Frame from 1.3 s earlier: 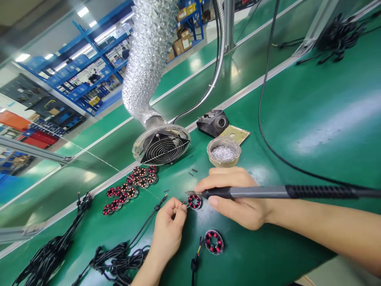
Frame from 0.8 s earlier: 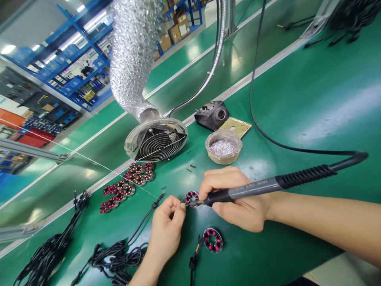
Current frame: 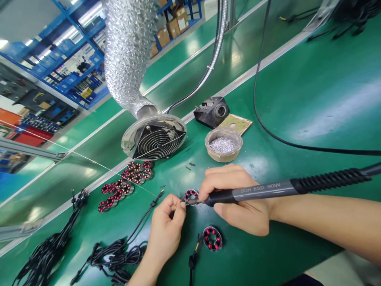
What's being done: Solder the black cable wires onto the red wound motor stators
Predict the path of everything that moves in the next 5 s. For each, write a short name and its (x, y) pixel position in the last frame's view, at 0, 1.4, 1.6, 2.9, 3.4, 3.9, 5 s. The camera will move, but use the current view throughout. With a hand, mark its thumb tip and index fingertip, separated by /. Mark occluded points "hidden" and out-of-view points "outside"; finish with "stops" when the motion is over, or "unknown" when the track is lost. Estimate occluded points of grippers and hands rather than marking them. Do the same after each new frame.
grey soldering iron: (256, 192) (234, 221) (207, 213) (210, 210) (206, 208) (203, 214) (208, 205)
red wound motor stator: (191, 197) (188, 199) (185, 203) (185, 204) (182, 202) (180, 216) (206, 231)
red wound motor stator: (139, 178) (139, 178) (139, 178) (139, 178) (139, 178) (139, 178) (181, 202)
coiled black cable: (177, 207) (178, 203) (178, 204) (179, 210) (166, 217) (180, 230) (177, 261)
left hand: (185, 201)/(179, 214) (181, 194)/(181, 207) (182, 197)/(182, 209) (181, 207)/(178, 216) (180, 203)/(183, 213) (167, 228)/(185, 216) (175, 211)/(174, 197)
right hand: (220, 201)/(209, 210) (204, 195)/(193, 199) (187, 200)/(177, 201) (195, 203)/(180, 204) (186, 202)/(175, 203) (186, 201)/(176, 206) (193, 198)/(181, 202)

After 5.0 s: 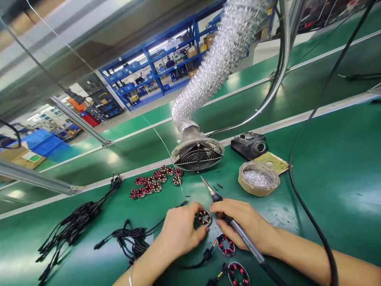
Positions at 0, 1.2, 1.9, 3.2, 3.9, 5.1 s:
grey soldering iron: (237, 227) (229, 240) (228, 241) (227, 240) (229, 240) (237, 242)
red wound motor stator: (204, 218) (214, 225) (213, 224) (213, 225) (212, 225) (205, 228)
coiled black cable: (132, 240) (132, 240) (132, 240) (132, 240) (132, 240) (142, 236)
left hand: (197, 223)/(198, 210) (207, 221)/(201, 227) (213, 232)/(200, 238) (213, 219)/(199, 229) (208, 215)/(198, 222) (207, 224)/(208, 247)
right hand: (222, 217)/(212, 215) (215, 231)/(207, 219) (215, 234)/(208, 219) (212, 239)/(206, 220) (214, 237)/(206, 219) (214, 227)/(209, 231)

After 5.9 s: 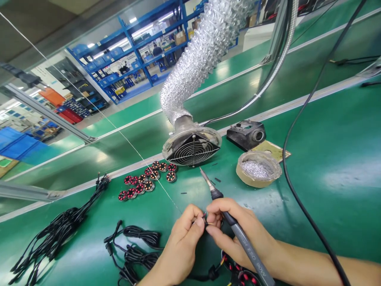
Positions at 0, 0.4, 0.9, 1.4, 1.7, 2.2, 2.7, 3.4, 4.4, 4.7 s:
grey soldering iron: (240, 234) (235, 249) (236, 238) (231, 244) (251, 225) (260, 216) (242, 230) (273, 202) (275, 221) (276, 223)
red wound motor stator: (205, 222) (205, 224) (206, 226) (210, 221) (214, 218) (214, 216) (212, 218) (215, 215) stops
coiled black cable: (133, 251) (131, 253) (131, 253) (131, 250) (132, 247) (137, 243) (139, 241) stops
left hand: (201, 213)/(201, 228) (207, 226)/(206, 238) (203, 227)/(202, 238) (206, 222)/(198, 232) (196, 210)/(194, 214) (200, 211)/(197, 219) (202, 215)/(201, 226) (196, 208)/(196, 217) stops
right hand: (214, 224)/(208, 214) (209, 229)/(201, 230) (213, 221)/(204, 222) (214, 226)/(201, 222) (222, 206)/(208, 195) (223, 199)/(209, 191) (210, 210)/(201, 213) (232, 203)/(223, 199) (238, 215)/(224, 217) (240, 216)/(225, 217)

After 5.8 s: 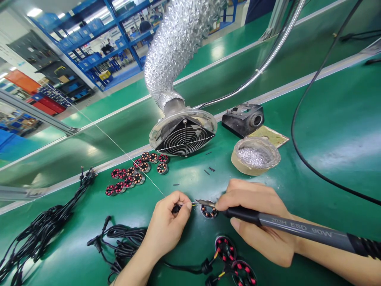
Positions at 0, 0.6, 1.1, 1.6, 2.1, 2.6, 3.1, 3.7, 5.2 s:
grey soldering iron: (277, 222) (274, 224) (274, 223) (260, 224) (236, 227) (235, 225) (231, 223) (288, 220) (239, 234)
red wound motor stator: (209, 210) (209, 210) (209, 210) (209, 210) (204, 213) (202, 212) (202, 211) (209, 209) (201, 212)
left hand: (189, 201)/(189, 210) (190, 201)/(190, 210) (190, 201)/(190, 210) (192, 202)/(190, 213) (196, 206)/(194, 218) (201, 204)/(193, 220) (198, 205)/(190, 217) (196, 209)/(192, 218) (198, 206)/(194, 225)
right hand: (236, 213)/(220, 215) (234, 214)/(218, 215) (236, 214)/(219, 212) (221, 201)/(205, 193) (210, 205)/(196, 212) (207, 206)/(196, 210) (206, 205)/(192, 206) (242, 217)/(229, 217) (209, 211)/(197, 216)

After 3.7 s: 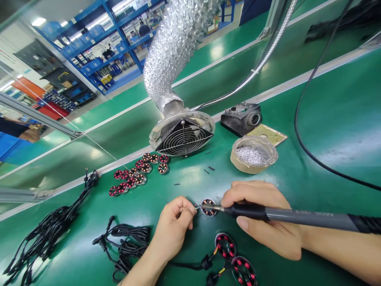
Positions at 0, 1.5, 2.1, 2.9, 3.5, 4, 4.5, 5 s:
grey soldering iron: (283, 215) (237, 230) (237, 235) (234, 224) (291, 234) (292, 235) (290, 238) (294, 236)
red wound motor stator: (209, 207) (201, 211) (201, 216) (203, 209) (208, 208) stops
left hand: (196, 207)/(192, 216) (197, 204)/(194, 223) (201, 206)/(196, 225) (199, 208)/(192, 219) stops
right hand: (239, 213)/(226, 213) (209, 208)/(197, 214) (207, 210)/(195, 215) (210, 205)/(197, 207) (240, 222)/(219, 213) (247, 228)/(228, 228) (243, 229)/(228, 231) (245, 225)/(230, 229)

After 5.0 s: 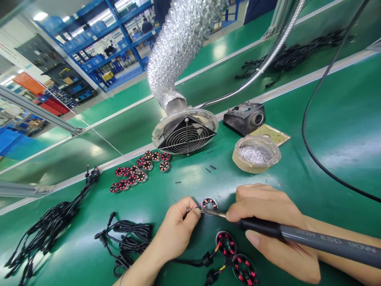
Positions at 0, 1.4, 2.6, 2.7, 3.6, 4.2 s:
grey soldering iron: (298, 235) (235, 233) (233, 217) (231, 217) (242, 255) (217, 248)
red wound motor stator: (210, 206) (200, 209) (206, 203) (204, 203) (218, 231) hidden
red wound motor stator: (244, 269) (244, 269) (244, 269) (244, 269) (242, 280) hidden
coiled black cable: (130, 239) (127, 241) (130, 238) (130, 238) (135, 250) (138, 253)
coiled black cable: (192, 263) (192, 263) (192, 263) (192, 263) (185, 254) (171, 263)
coiled black cable: (211, 276) (211, 276) (211, 276) (211, 276) (211, 276) (184, 267)
left hand: (203, 206)/(192, 219) (200, 205)/(197, 212) (200, 205)/(199, 214) (198, 205)/(199, 214) (126, 279)/(138, 221) (119, 282)/(140, 233)
right hand: (248, 224)/(233, 227) (209, 211)/(197, 217) (210, 205)/(197, 200) (207, 204)/(193, 200) outside/(204, 239) (215, 236)/(195, 225)

